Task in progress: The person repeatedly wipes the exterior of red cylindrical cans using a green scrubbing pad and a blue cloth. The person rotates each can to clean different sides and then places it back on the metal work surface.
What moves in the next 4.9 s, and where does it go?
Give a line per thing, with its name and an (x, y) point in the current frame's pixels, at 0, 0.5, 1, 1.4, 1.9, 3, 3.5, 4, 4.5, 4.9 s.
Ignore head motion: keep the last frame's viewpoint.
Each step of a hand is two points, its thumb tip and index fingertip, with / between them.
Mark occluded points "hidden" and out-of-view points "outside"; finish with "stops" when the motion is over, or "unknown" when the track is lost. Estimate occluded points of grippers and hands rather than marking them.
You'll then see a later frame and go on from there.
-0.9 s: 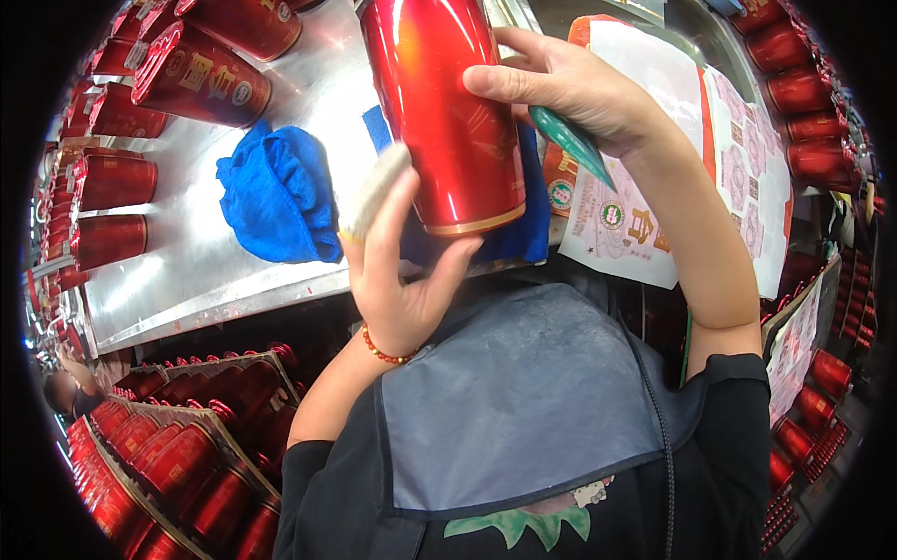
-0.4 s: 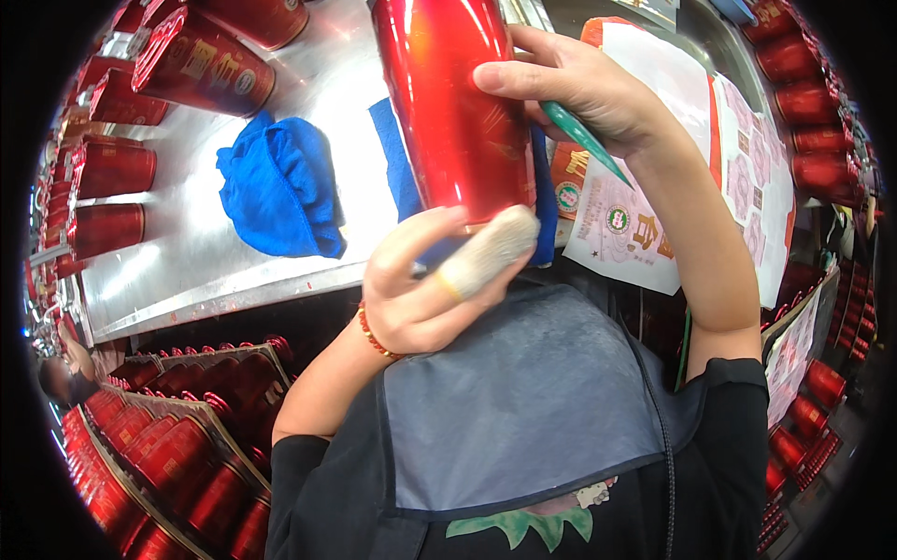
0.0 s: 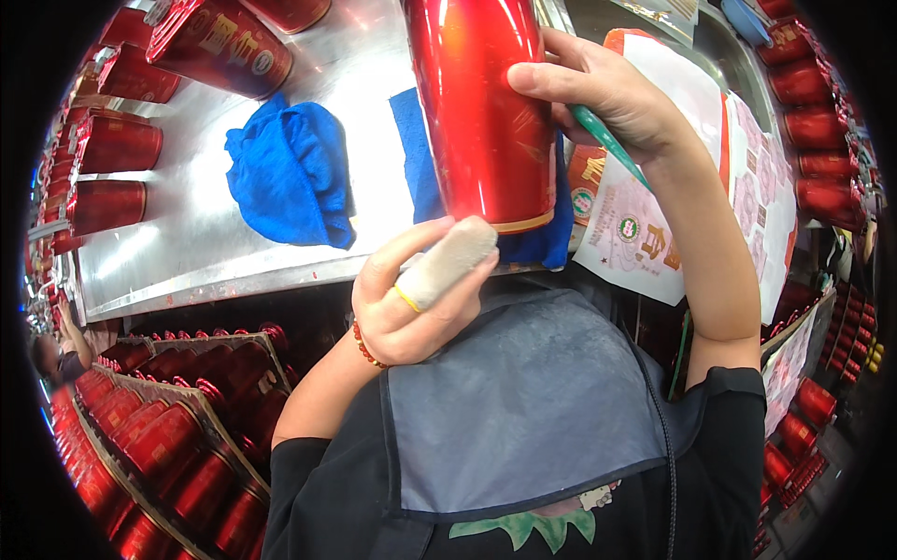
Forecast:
green flat scraper pad: (605, 143) (606, 169) (600, 168) (601, 163) (592, 164) (593, 187) (577, 197) (595, 188) stops
left hand: (453, 271)/(484, 253) (509, 216)/(460, 120) (462, 258)/(473, 244) (495, 261)/(519, 256) (493, 267)/(535, 253) (473, 263)/(509, 256) (486, 230)/(423, 148) (479, 220)/(413, 126) (496, 229)/(408, 118) (433, 243)/(405, 170)
right hand: (504, 83)/(486, 52) (502, 92)/(519, 28) (497, 109)/(492, 61) (499, 107)/(487, 64) (484, 113)/(483, 60) (491, 128)/(487, 77) (472, 135)/(485, 63) (491, 126)/(483, 71) (488, 126)/(485, 73) (497, 127)/(491, 75)

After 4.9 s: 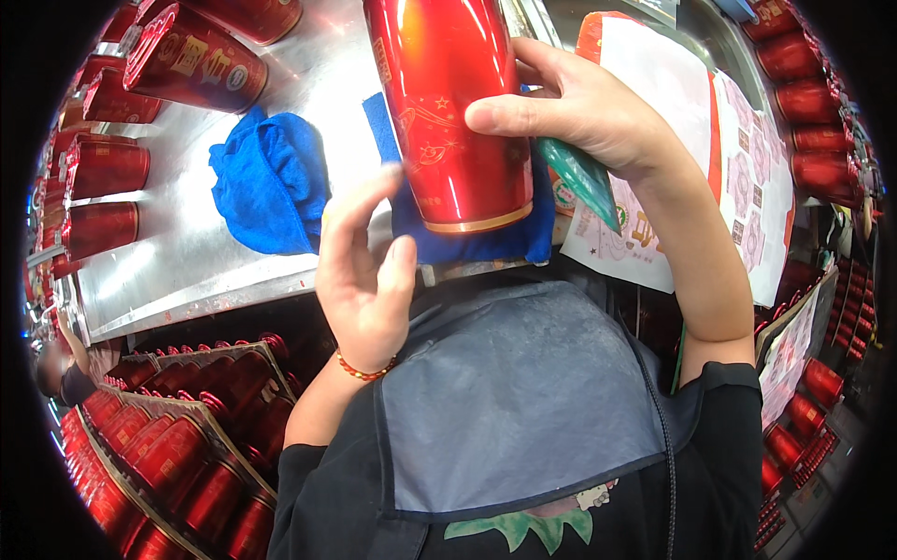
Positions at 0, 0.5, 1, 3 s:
green flat scraper pad: (582, 178) (581, 174) (584, 174) (556, 79)
left hand: (415, 245)/(382, 174) (458, 266)/(486, 254) (452, 268)/(469, 246) (458, 269)/(476, 244)
right hand: (465, 124)/(465, 70) (457, 122)/(459, 73) (463, 128)/(458, 70) (430, 57)/(435, 47)

